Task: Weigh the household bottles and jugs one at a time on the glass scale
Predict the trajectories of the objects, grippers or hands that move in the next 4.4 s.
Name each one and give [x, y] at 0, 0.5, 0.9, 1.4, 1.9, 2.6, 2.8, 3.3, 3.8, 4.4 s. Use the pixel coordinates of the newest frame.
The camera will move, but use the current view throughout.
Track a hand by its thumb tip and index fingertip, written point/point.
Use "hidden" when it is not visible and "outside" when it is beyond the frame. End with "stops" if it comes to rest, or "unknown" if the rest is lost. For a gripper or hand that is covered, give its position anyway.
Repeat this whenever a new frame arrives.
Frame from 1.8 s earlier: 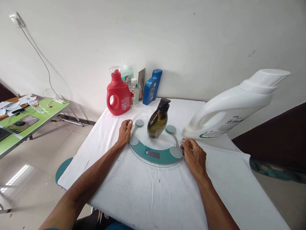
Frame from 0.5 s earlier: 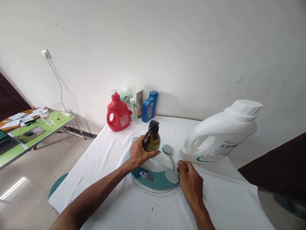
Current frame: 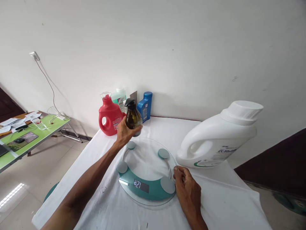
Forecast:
white detergent jug: [218, 139] [218, 139] [218, 139] [214, 140] [221, 122] [143, 143] [140, 142] [143, 138] stops
left hand: [141, 127]/[133, 121] [138, 123]/[131, 118] [140, 125]/[128, 116] [220, 135]/[199, 135] [230, 117]/[202, 126] [136, 139]/[123, 147] [133, 137]/[124, 146] [109, 131]/[122, 140] [114, 143]/[123, 147] [117, 143]/[124, 147]
right hand: [175, 167]/[174, 171] [176, 166]/[175, 171] [176, 165]/[174, 171] [179, 165]/[175, 172] [179, 166]/[178, 175] [174, 167]/[173, 170] [175, 167]/[173, 171] [174, 169]/[174, 173] [176, 160]/[179, 162] [174, 158]/[174, 159]

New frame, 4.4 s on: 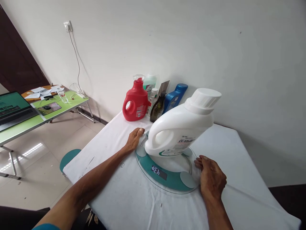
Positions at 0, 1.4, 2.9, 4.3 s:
white detergent jug: [181, 128] [181, 128] [181, 128] [194, 99]
left hand: [142, 127]/[146, 133] [145, 130]/[146, 132] [134, 119]/[144, 118] [192, 87]/[172, 100]
right hand: [201, 156]/[199, 157] [203, 156]/[196, 157] [210, 163]/[199, 164] [220, 164]/[202, 166]

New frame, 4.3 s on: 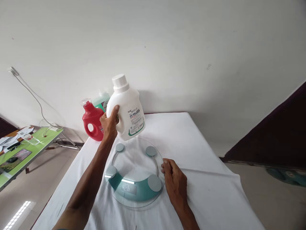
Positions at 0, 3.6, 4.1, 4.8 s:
white detergent jug: [126, 112] [128, 102] stops
red detergent jug: [93, 121] [79, 129] [121, 148] [123, 143]
left hand: [117, 105]/[112, 118] [61, 129]/[64, 145] [109, 147]/[106, 156] [92, 139]/[104, 148]

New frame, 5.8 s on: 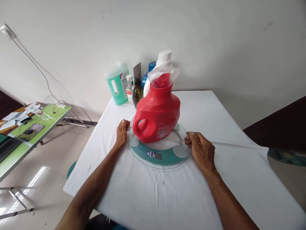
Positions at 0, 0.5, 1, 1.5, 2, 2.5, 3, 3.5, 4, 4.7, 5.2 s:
left hand: [123, 119]/[130, 126] [123, 119]/[131, 126] [124, 119]/[131, 126] [124, 119]/[131, 126] [124, 119]/[131, 126] [124, 119]/[131, 126] [124, 119]/[131, 126] [124, 119]/[131, 126] [125, 119]/[131, 126] [121, 118]/[129, 124] [151, 115]/[144, 124]
right hand: [190, 133]/[185, 136] [190, 133]/[185, 136] [190, 133]/[185, 135] [189, 132]/[185, 136] [189, 133]/[185, 136] [189, 132]/[185, 137] [189, 133]/[185, 137] [189, 134]/[185, 136] [188, 134]/[185, 136] [189, 134]/[185, 136] [200, 147]/[195, 146]

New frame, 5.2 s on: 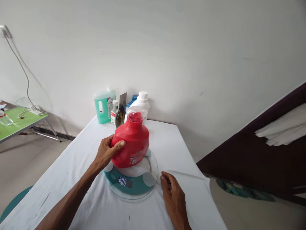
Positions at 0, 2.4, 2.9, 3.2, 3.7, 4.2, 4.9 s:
red detergent jug: [131, 142] [164, 112] stops
translucent jug of green liquid: [105, 107] [105, 107] [104, 107] [95, 107] [106, 126] [132, 138] [131, 134]
left hand: [125, 141]/[119, 147] [103, 109]/[96, 107] [107, 102]/[102, 107] [98, 105]/[90, 109] [101, 122]/[88, 131] [129, 135]/[117, 140] [104, 139]/[112, 140]

